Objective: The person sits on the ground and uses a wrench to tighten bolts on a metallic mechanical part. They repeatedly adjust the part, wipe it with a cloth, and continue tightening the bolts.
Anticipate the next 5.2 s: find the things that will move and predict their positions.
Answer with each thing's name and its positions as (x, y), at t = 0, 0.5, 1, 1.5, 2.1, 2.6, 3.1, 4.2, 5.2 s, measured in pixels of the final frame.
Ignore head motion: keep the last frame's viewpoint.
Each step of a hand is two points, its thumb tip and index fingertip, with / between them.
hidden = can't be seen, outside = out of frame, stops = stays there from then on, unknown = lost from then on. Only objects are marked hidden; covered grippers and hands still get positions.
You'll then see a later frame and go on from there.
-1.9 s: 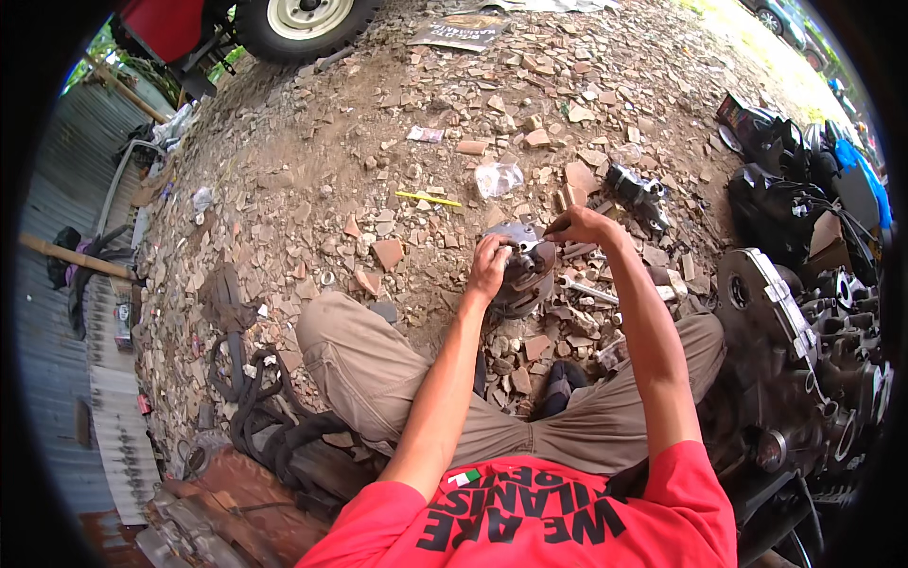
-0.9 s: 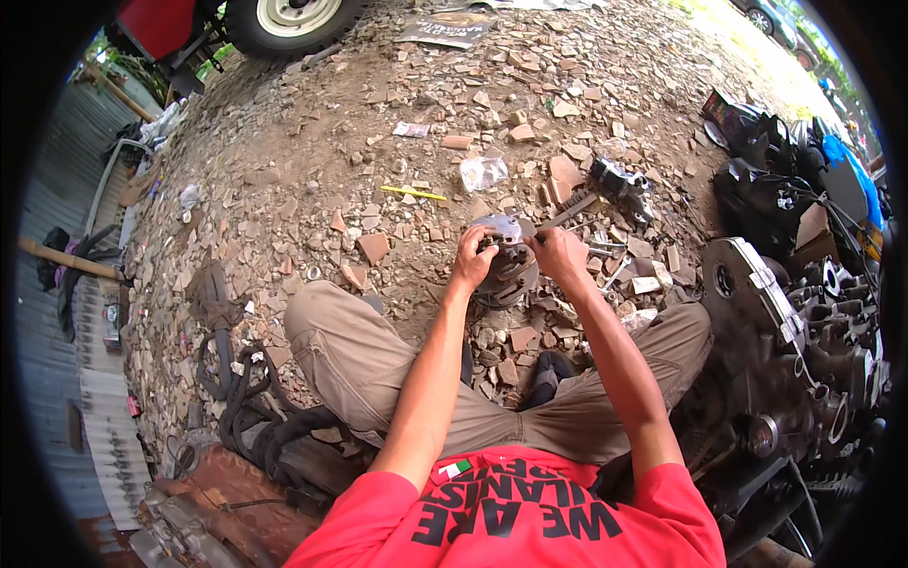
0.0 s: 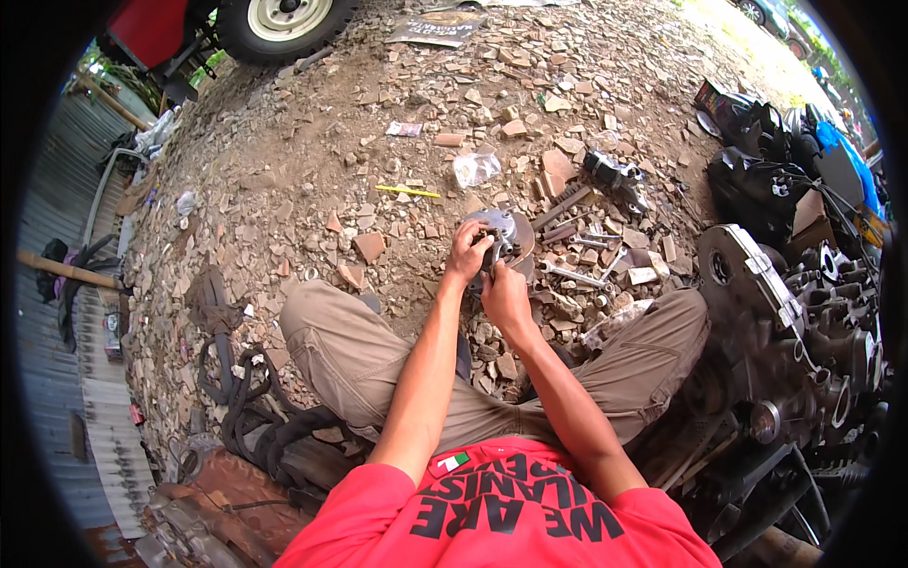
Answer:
steel combination wrench: (495, 258) (514, 249) (496, 249) (509, 237) (543, 236) (565, 253) (544, 275) (520, 260) (517, 272)
left hand: (488, 239)/(490, 231) (487, 236)/(490, 228) (483, 236)/(483, 224) (494, 234)/(490, 226) (470, 215)/(487, 221) stops
right hand: (487, 274)/(494, 277) (515, 254)/(516, 252) (493, 249)/(487, 259) (508, 242)/(524, 248) (555, 237)/(553, 241) (557, 239)/(551, 250) (537, 263)/(534, 257) (523, 269)/(529, 278) (517, 268)/(514, 273)

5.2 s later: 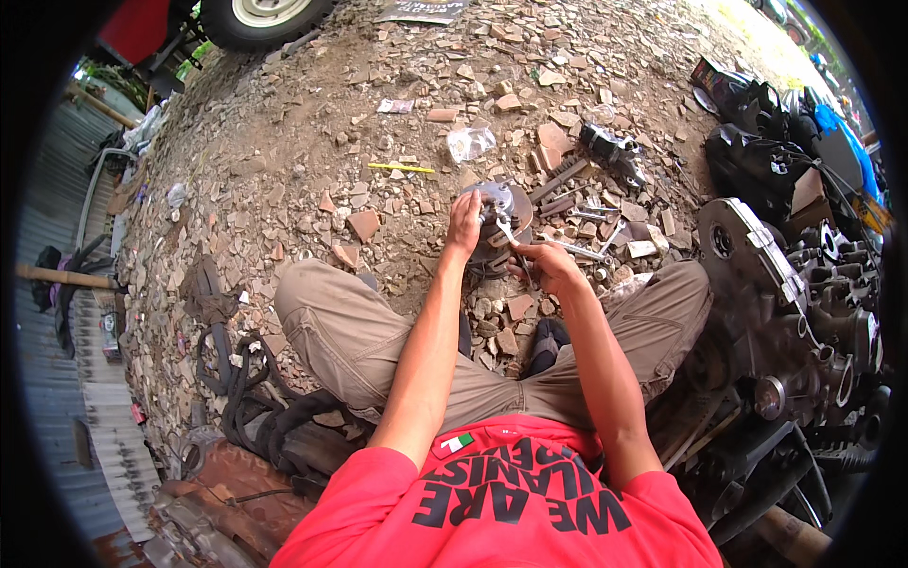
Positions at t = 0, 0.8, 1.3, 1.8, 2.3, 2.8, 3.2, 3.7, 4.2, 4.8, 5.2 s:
steel combination wrench: (516, 247) (560, 237) (520, 244) (550, 233) (544, 262) stops
small silver open-end wrench: (611, 237) (611, 237) (611, 237) (611, 237) (611, 237) (611, 237) (620, 229) (607, 226) (547, 189) (504, 220) (496, 221)
left hand: (470, 191)/(490, 200) (491, 206)/(485, 200) (490, 217)/(485, 205) (491, 218)/(484, 205) (486, 214)/(480, 205) (487, 214)/(479, 207) (490, 214)/(481, 208) (458, 197)/(474, 205) (447, 197)/(477, 205) (477, 199)/(482, 200) (470, 200)/(481, 202)
right hand: (516, 243)/(513, 248) (557, 239)/(564, 239) (521, 254)/(527, 246) (549, 235)/(548, 232) (556, 267)/(562, 258) (573, 264)/(579, 271) (600, 239)/(605, 247) (599, 236)/(607, 245) (546, 202)/(542, 208) (505, 232)/(505, 225) (492, 248)/(496, 232)

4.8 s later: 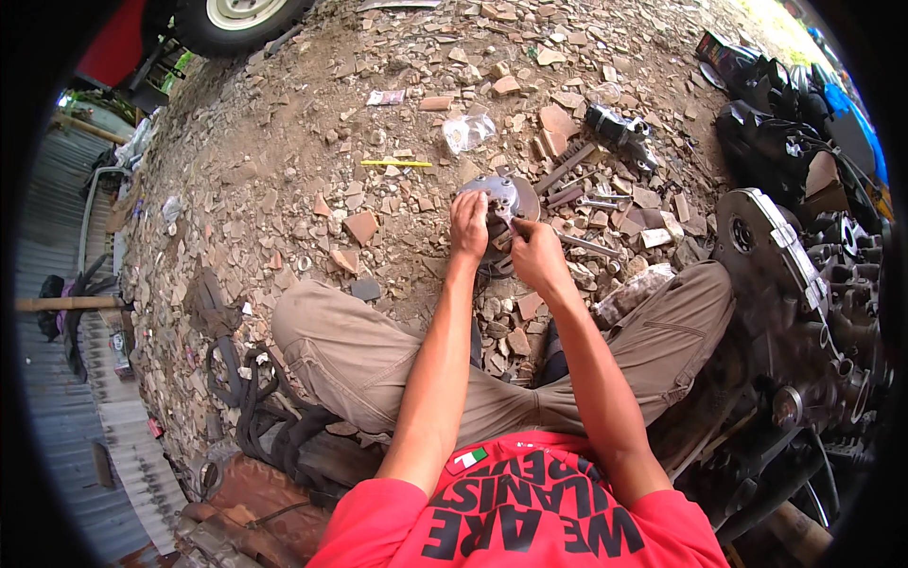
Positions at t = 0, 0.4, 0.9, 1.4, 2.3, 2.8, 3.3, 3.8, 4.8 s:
small silver open-end wrench: (511, 223) (502, 223) (596, 206) (595, 234) stops
left hand: (481, 195)/(487, 194) (473, 195)/(485, 195) (479, 197)/(479, 194) (492, 201)/(488, 197) (487, 199)/(484, 195) (488, 200)/(484, 198) (488, 202)/(483, 198) (507, 206)/(488, 197) (501, 202)/(484, 196)
right hand: (512, 232)/(512, 221) (499, 249)/(503, 230) (593, 208)/(586, 206) (562, 265)/(567, 262) (538, 253)/(550, 247) (552, 217)/(565, 211) (522, 251)/(526, 215) (535, 243)/(527, 203) (542, 251)/(525, 206)

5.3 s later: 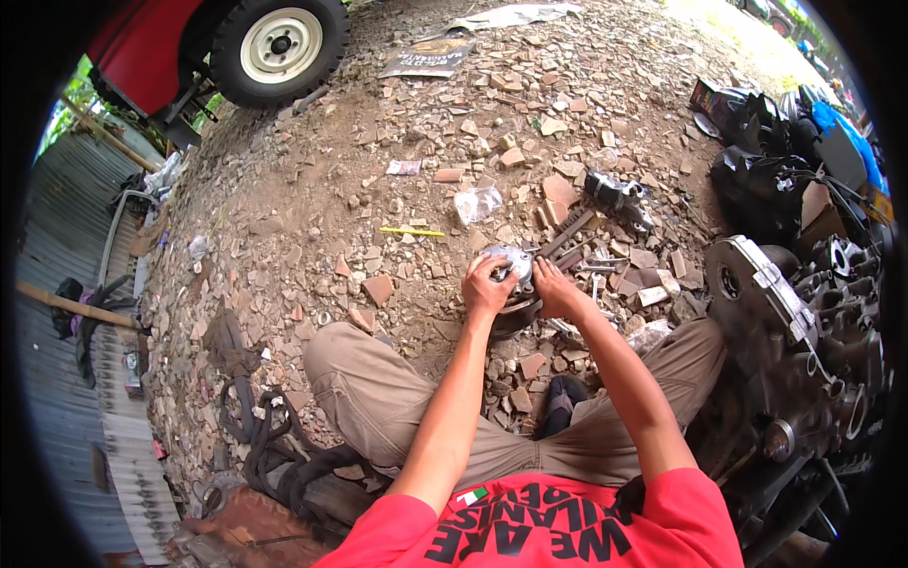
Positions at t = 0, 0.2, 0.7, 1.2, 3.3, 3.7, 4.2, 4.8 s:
small square metal bracket: (532, 272) (535, 276) (542, 273) (544, 288) hidden (546, 291) hidden hidden
left hand: (515, 273)/(507, 265) (507, 277)/(502, 270) (516, 279)/(509, 272) (514, 291)/(516, 273) (520, 293)/(522, 274) (515, 294)/(516, 275) (522, 294)/(524, 276) (523, 294)/(523, 275)
right hand: (540, 314)/(536, 261) (529, 347)/(531, 292) (527, 331)/(541, 283) (526, 348)/(539, 301) (526, 341)/(551, 292) (515, 363)/(535, 309) (529, 336)/(552, 289) (531, 336)/(552, 288)

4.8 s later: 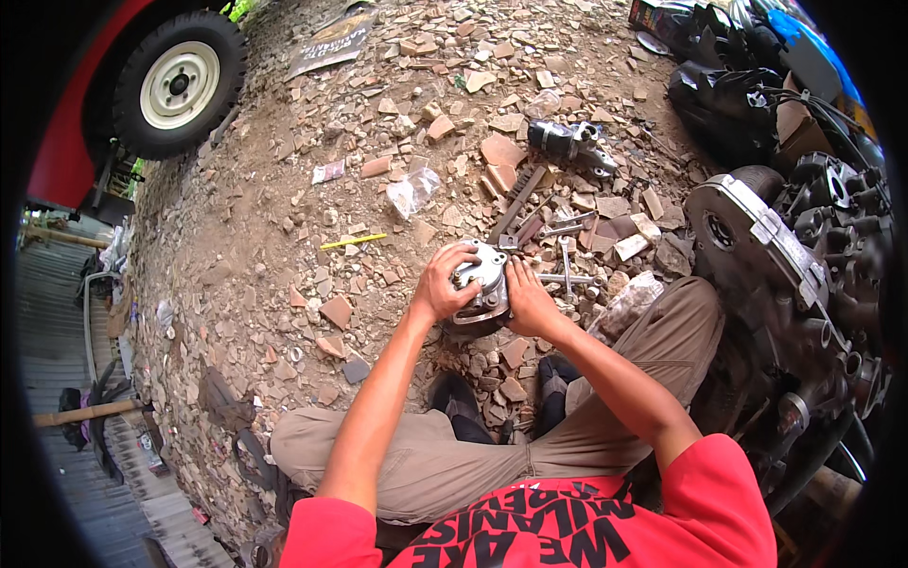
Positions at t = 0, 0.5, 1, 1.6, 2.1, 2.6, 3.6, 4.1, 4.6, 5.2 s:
silver metal mechanical housing: (480, 283) (473, 286) (471, 286) (470, 286) (479, 284) (472, 283) stops
small square metal bracket: hidden (507, 267) (505, 267) (506, 268) (508, 241) (507, 265) hidden hidden hidden hidden
left hand: (480, 285)/(476, 263) (474, 285)/(471, 263) (472, 285)/(468, 264) (473, 285)/(469, 265) (481, 284)/(477, 262) (476, 283)/(471, 264) (482, 275)/(444, 243) (481, 277)/(440, 240) (439, 268)/(431, 242) (443, 265)/(441, 242)
right hand: (502, 321)/(513, 264) (494, 347)/(505, 283) (492, 348)/(501, 286) (493, 353)/(501, 289) (503, 322)/(515, 264) (497, 342)/(507, 280) (508, 294)/(482, 259) (488, 269)/(474, 243) (477, 264)/(473, 249) (478, 256)/(480, 237)

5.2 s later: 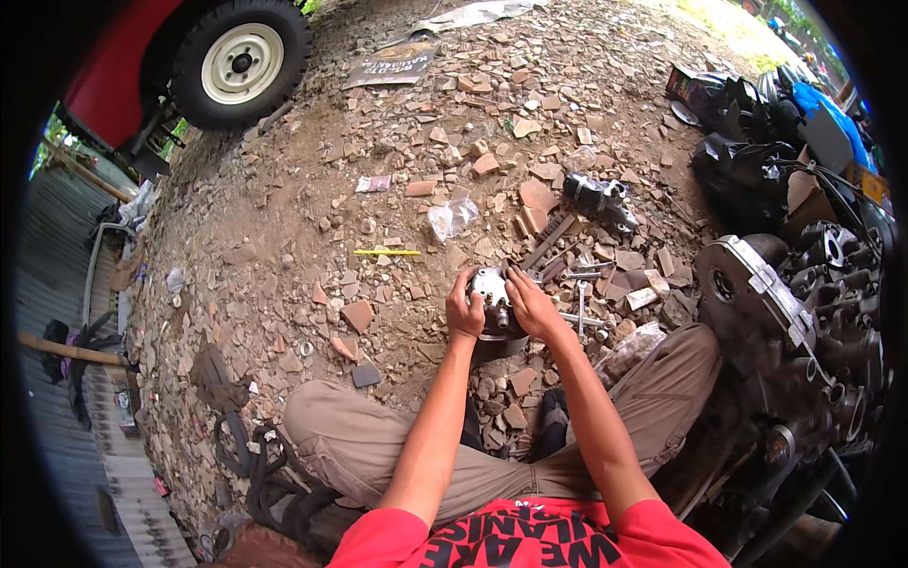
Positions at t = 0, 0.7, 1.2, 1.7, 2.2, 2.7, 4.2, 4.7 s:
silver metal mechanical housing: (494, 304) (491, 303) (489, 303) (496, 308) (496, 303) (498, 313) (512, 312) (506, 316)
small silver open-end wrench: (580, 308) (580, 308) (580, 308) (580, 308) (580, 308) (574, 296) (624, 316) (624, 316)
large silver wrench: (579, 319) (579, 319) (579, 319) (579, 319) (579, 319) (579, 319) (589, 289) (593, 298)
left hand: (476, 286)/(476, 266) (473, 289)/(476, 270) (470, 288)/(465, 263) (470, 291)/(471, 270) (484, 269)/(466, 253) (505, 310)/(478, 276) (505, 322)/(522, 282) (507, 318)/(519, 284)
right hand: (507, 284)/(510, 269) (499, 319)/(509, 294) (501, 271)/(501, 282) (545, 288)/(534, 274) (582, 314)/(592, 315) (574, 330)/(576, 326) (589, 334)/(589, 330) (587, 335)/(584, 326)

